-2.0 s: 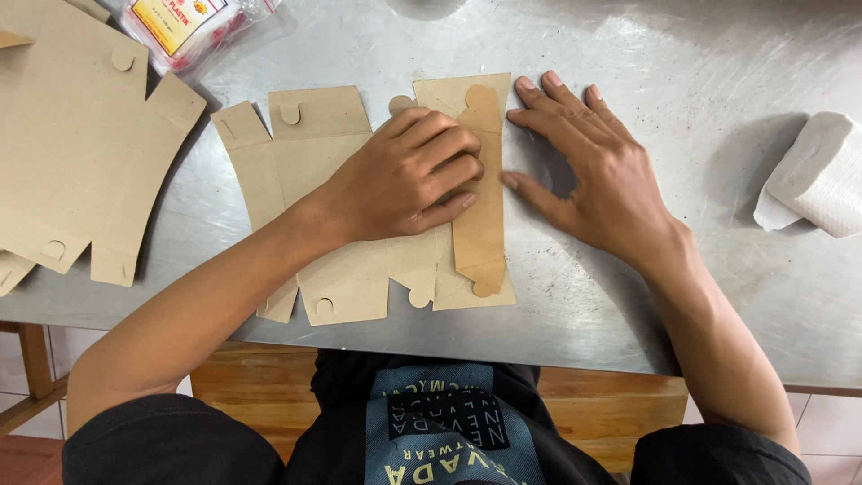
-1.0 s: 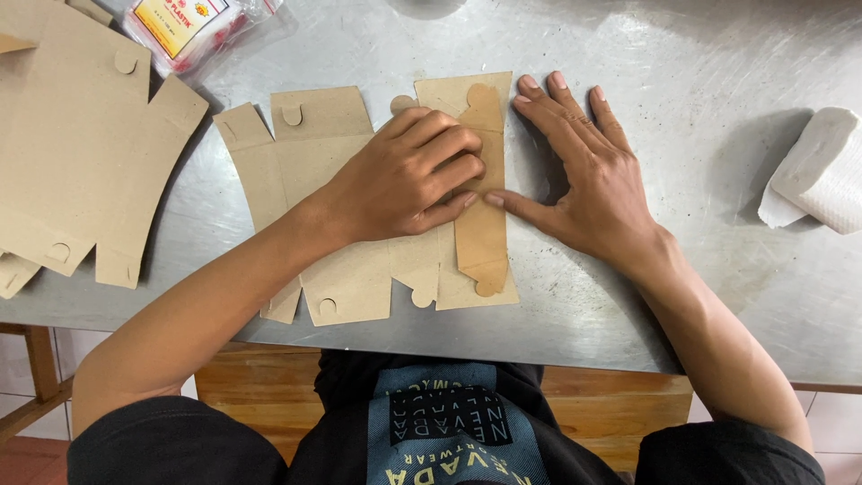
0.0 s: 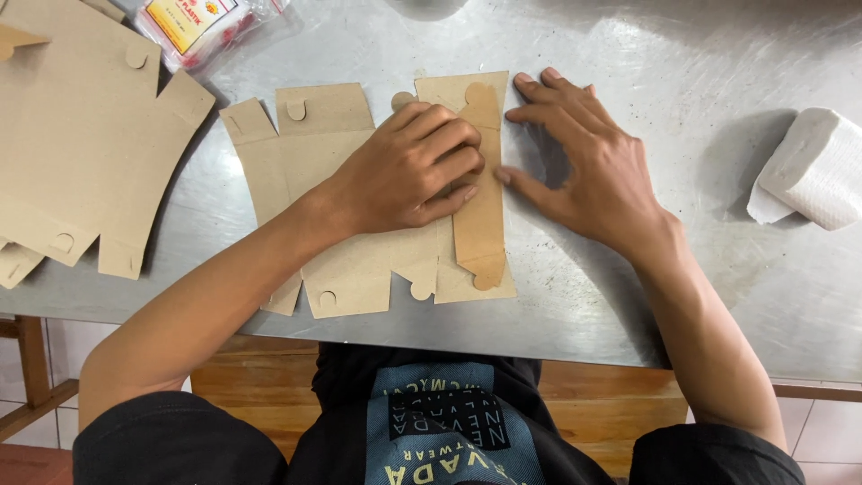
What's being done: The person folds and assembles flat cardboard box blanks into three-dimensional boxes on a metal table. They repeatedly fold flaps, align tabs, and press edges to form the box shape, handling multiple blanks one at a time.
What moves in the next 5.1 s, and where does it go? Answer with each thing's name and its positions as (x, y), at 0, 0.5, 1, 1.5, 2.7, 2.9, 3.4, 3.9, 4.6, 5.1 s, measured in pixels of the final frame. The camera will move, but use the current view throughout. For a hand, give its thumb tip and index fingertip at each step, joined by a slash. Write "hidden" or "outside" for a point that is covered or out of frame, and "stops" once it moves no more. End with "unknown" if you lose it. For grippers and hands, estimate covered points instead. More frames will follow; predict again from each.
brown die-cut cardboard box blank: (373, 197) (372, 194) (371, 194) (370, 196) (409, 215) (427, 210) (467, 114) (425, 135) (392, 149) (393, 146)
left hand: (478, 185)/(466, 167) (478, 186)/(465, 164) (479, 184)/(466, 163) (477, 186)/(464, 164) (375, 174)/(347, 126) (379, 206)/(360, 147) (332, 61)/(357, 60) (421, 175)/(426, 133) (475, 273)/(511, 185) (461, 269)/(503, 192)
right hand: (497, 171)/(508, 116) (490, 227)/(504, 108) (489, 150)/(507, 113) (494, 158)/(509, 114) (535, 206)/(521, 135) (592, 149)/(577, 96) (726, 103)/(750, 112) (595, 175)/(559, 190) (488, 202)/(521, 105) (523, 157)/(546, 168)

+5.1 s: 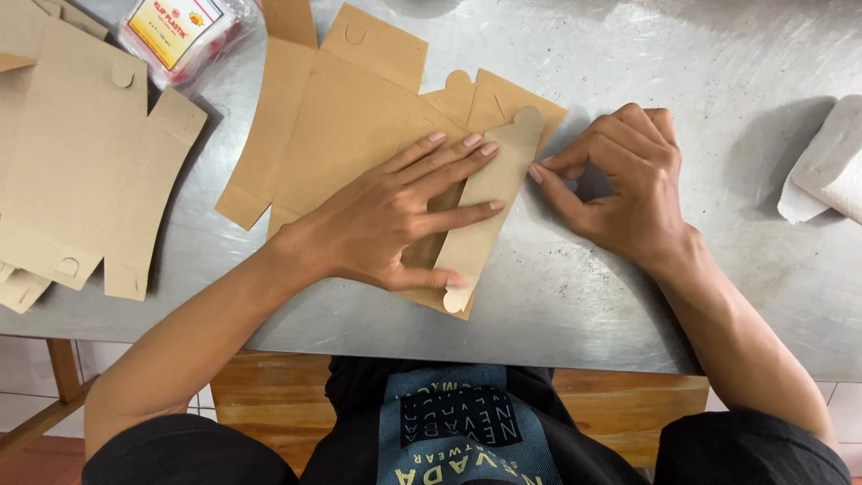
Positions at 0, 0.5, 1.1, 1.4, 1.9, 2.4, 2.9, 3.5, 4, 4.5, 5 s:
left hand: (468, 287)/(510, 205) (467, 251)/(501, 185) stops
right hand: (531, 164)/(556, 176) (514, 187)/(544, 200) (498, 218)/(528, 227) (484, 241)/(514, 247) (473, 259)/(513, 263) (512, 176)/(539, 195) (523, 165)/(546, 178) (494, 221)/(523, 230) (470, 267)/(512, 271) (503, 197)/(531, 209) (525, 154)/(548, 172)

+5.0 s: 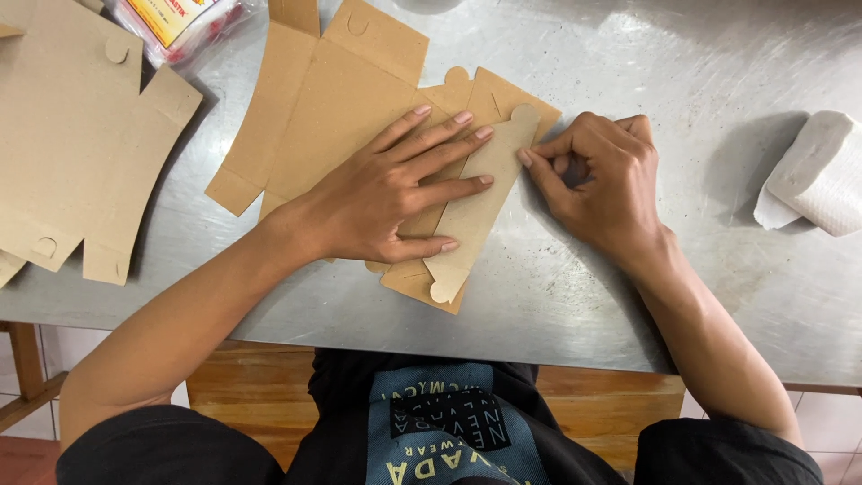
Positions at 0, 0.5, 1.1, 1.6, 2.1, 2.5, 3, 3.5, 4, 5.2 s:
brown die-cut cardboard box blank: (384, 152) (384, 153) (385, 151) (383, 152) (381, 156) (379, 162) (399, 198) (394, 117) (377, 142) (382, 119)
left hand: (458, 244)/(491, 182) (462, 244)/(493, 181) (460, 244)/(492, 183) (458, 245)/(492, 183) (456, 249)/(489, 174) (434, 172)/(470, 130) (376, 134)/(406, 79) (132, 203)/outside (432, 195)/(436, 138) (478, 288)/(513, 194)
right hand: (521, 150)/(543, 168) (496, 204)/(525, 213) (469, 245)/(514, 250) (476, 232)/(501, 236) (529, 143)/(542, 139) (506, 230)/(453, 203) (520, 250)/(515, 266) (583, 196)/(608, 171) (488, 219)/(503, 171) (525, 211)/(518, 192)

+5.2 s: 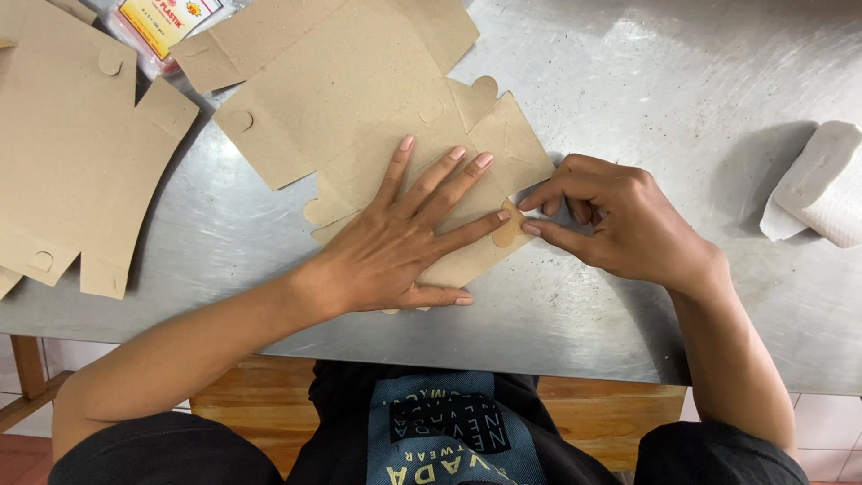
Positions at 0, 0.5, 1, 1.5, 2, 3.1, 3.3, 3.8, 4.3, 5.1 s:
brown die-cut cardboard box blank: (381, 135) (382, 136) (382, 138) (379, 137) (376, 140) (377, 140) (377, 140) (373, 143) (366, 145) (373, 142)
left hand: (478, 304)/(515, 212) (476, 305)/(514, 213) (476, 306)/(511, 216) (473, 305)/(510, 217) (434, 326)/(491, 213) (411, 293)/(459, 196) (408, 287)/(457, 196) (414, 274)/(443, 164) (432, 280)/(436, 155) (437, 309)/(444, 158)
right hand: (527, 228)/(519, 209) (513, 215)/(527, 207) (509, 211)/(532, 204) (526, 235)/(527, 208) (516, 227)/(527, 206) (525, 234)/(524, 211) (527, 234)/(524, 212) (430, 272)/(435, 227) (413, 275)/(424, 219) (422, 265)/(427, 216)

